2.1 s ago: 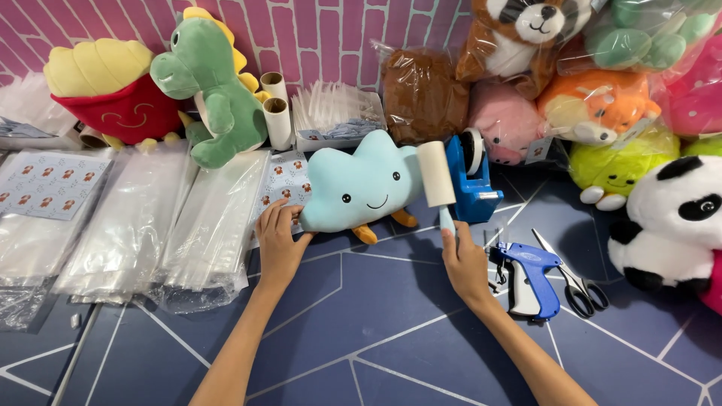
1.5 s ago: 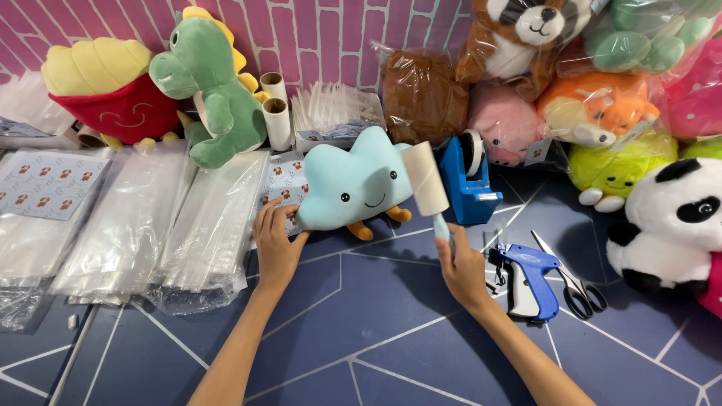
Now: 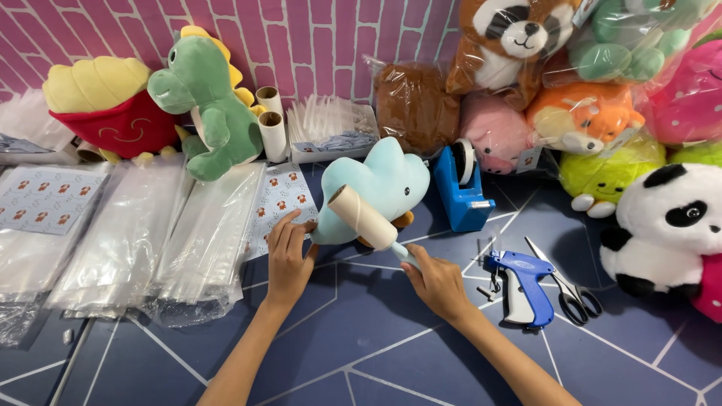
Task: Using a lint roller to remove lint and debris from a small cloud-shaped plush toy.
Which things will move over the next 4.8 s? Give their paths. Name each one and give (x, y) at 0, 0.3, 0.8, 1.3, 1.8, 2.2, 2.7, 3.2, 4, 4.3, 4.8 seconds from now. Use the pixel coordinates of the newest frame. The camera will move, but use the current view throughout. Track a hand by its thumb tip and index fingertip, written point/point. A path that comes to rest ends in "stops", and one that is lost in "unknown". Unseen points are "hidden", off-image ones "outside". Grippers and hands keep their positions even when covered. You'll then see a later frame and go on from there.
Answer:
light blue cloud plush toy: (370, 194) (361, 196) stops
lint roller with light blue handle: (370, 224) (421, 190) (415, 196) (426, 192) (435, 191) (438, 189) (435, 186) (441, 188) (425, 190) (395, 187) (394, 184)
left hand: (317, 239)/(314, 226) (314, 241)/(310, 227) (313, 240)/(310, 230) (310, 240)/(305, 229) (297, 236)/(294, 225) (297, 235)/(295, 223) (295, 233)/(295, 223) (297, 231)/(297, 222) (302, 237)/(303, 224) stops
right hand: (404, 264)/(407, 251) (432, 239)/(436, 237) (426, 243)/(431, 237) (430, 238)/(435, 234) (438, 235)/(443, 231) (444, 232)/(444, 230) (443, 234)/(446, 229) (452, 229)/(453, 227) (437, 236)/(434, 236) (417, 231)/(420, 237) (409, 228)/(407, 236)

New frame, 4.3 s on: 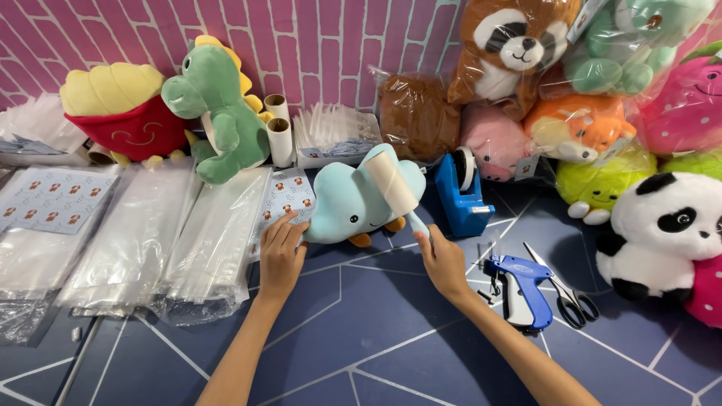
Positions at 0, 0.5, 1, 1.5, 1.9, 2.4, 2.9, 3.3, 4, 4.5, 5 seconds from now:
lint roller with light blue handle: (397, 192) (397, 189) (419, 182) (430, 181) (423, 184) (362, 223) (360, 215) (366, 208) (348, 229) (368, 205) (407, 188)
right hand: (418, 235)/(421, 241) (411, 231)/(409, 240) (426, 225)/(419, 233) (434, 226)/(426, 230) (429, 228)/(422, 231) (388, 260)/(395, 249) (386, 256)/(395, 250) (389, 254)/(398, 248) (379, 265)/(388, 255) (390, 253)/(399, 247) (416, 234)/(411, 241)

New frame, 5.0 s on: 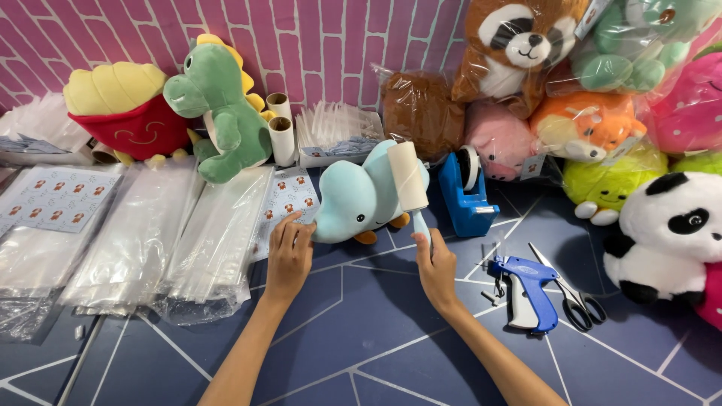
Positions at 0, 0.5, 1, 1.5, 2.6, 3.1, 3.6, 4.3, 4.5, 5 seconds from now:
lint roller with light blue handle: (411, 187) (387, 199) (388, 198) (363, 215) (435, 185) (374, 211) (428, 189) (429, 189) (428, 189) (396, 206)
left hand: (307, 234)/(314, 229) (306, 237)/(310, 228) (302, 237)/(300, 221) (300, 235)/(296, 221) (296, 233)/(294, 219) (304, 235)/(300, 219) (304, 236)/(301, 217) (305, 235)/(302, 216) (305, 235)/(302, 216) (315, 235)/(312, 219)
right hand: (419, 234)/(414, 241) (404, 242)/(404, 247) (404, 241)/(407, 250) (389, 253)/(399, 256) (433, 229)/(425, 241) (398, 250)/(411, 248) (428, 231)/(422, 240) (424, 233)/(424, 229) (423, 233)/(424, 229) (409, 250)/(412, 239)

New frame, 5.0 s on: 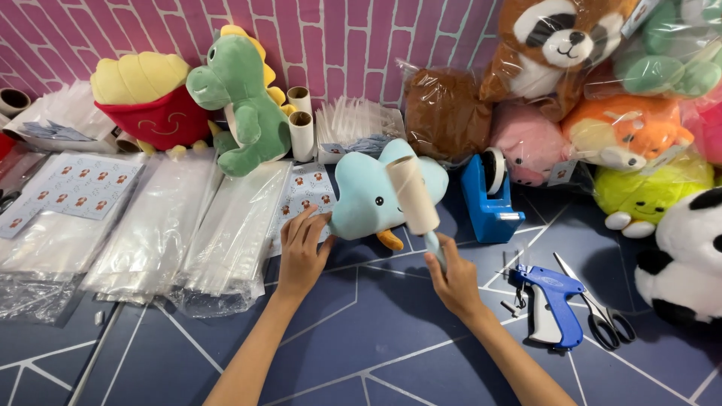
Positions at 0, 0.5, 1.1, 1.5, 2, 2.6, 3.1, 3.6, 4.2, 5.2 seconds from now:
lint roller with light blue handle: (417, 208) (407, 208) (447, 185) (447, 191) (458, 192) (399, 215) (452, 187) (440, 190) (456, 188) (464, 189)
left hand: (333, 234)/(331, 217) (330, 235)/(329, 220) (319, 233)/(316, 219) (319, 233)/(317, 218) (319, 234)/(317, 214) (339, 235)/(323, 201) (322, 225)/(316, 214) (328, 221)/(318, 211) (326, 220)/(316, 209) (330, 228)/(320, 206)
right hand: (428, 254)/(432, 243) (424, 254)/(426, 242) (443, 237)/(442, 243) (441, 240)/(445, 247) (450, 234)/(447, 247) (416, 260)/(425, 253) (446, 236)/(446, 244) (444, 237)/(444, 245) (453, 230)/(446, 242) (459, 228)/(448, 236)

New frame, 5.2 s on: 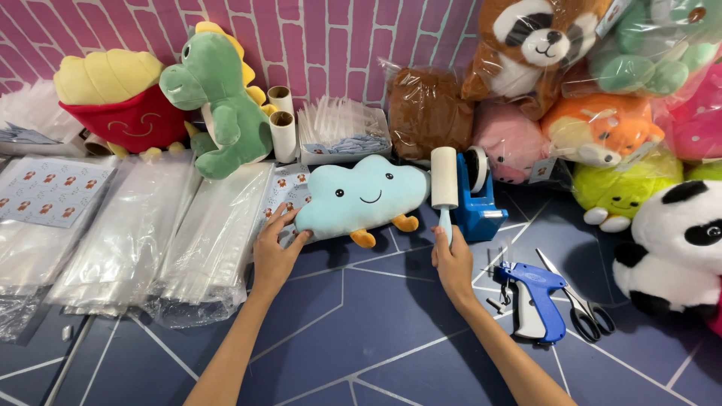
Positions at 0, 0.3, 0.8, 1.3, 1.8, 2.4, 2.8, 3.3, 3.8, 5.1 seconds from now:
lint roller with light blue handle: (444, 188) (407, 197) (422, 191) (371, 222) (392, 207) (392, 206) (421, 193) (437, 188) (431, 189) (440, 187)
right hand: (441, 227)/(431, 235) (417, 242)/(416, 244) (425, 235)/(420, 245) (397, 262)/(406, 252) (404, 254)/(416, 251) (407, 250)/(418, 252) (425, 239)/(429, 252) (433, 231)/(430, 249) (431, 233)/(426, 241) (436, 232)/(429, 235)

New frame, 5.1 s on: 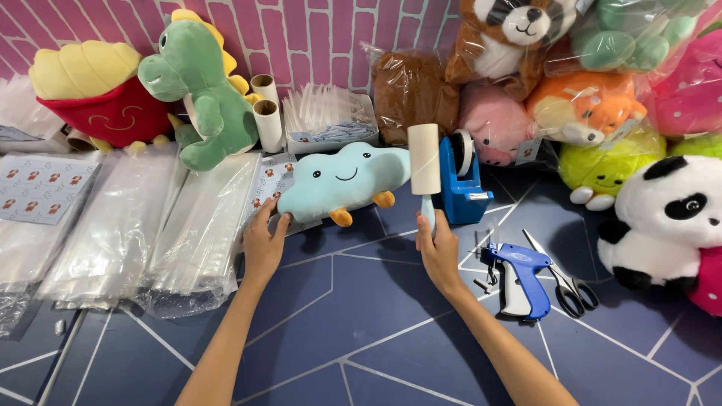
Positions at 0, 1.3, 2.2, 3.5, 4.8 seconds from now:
lint roller with light blue handle: (425, 171) (393, 185) (390, 186) (360, 208) (427, 174)
left hand: (286, 213)/(276, 200) (312, 226)/(296, 209) (300, 218)/(288, 207) (296, 220)/(285, 207) (292, 224)/(287, 208)
right hand: (422, 217)/(416, 220) (404, 232)/(411, 231) (401, 231)/(413, 234) (387, 243)/(399, 241) (425, 220)/(417, 226)

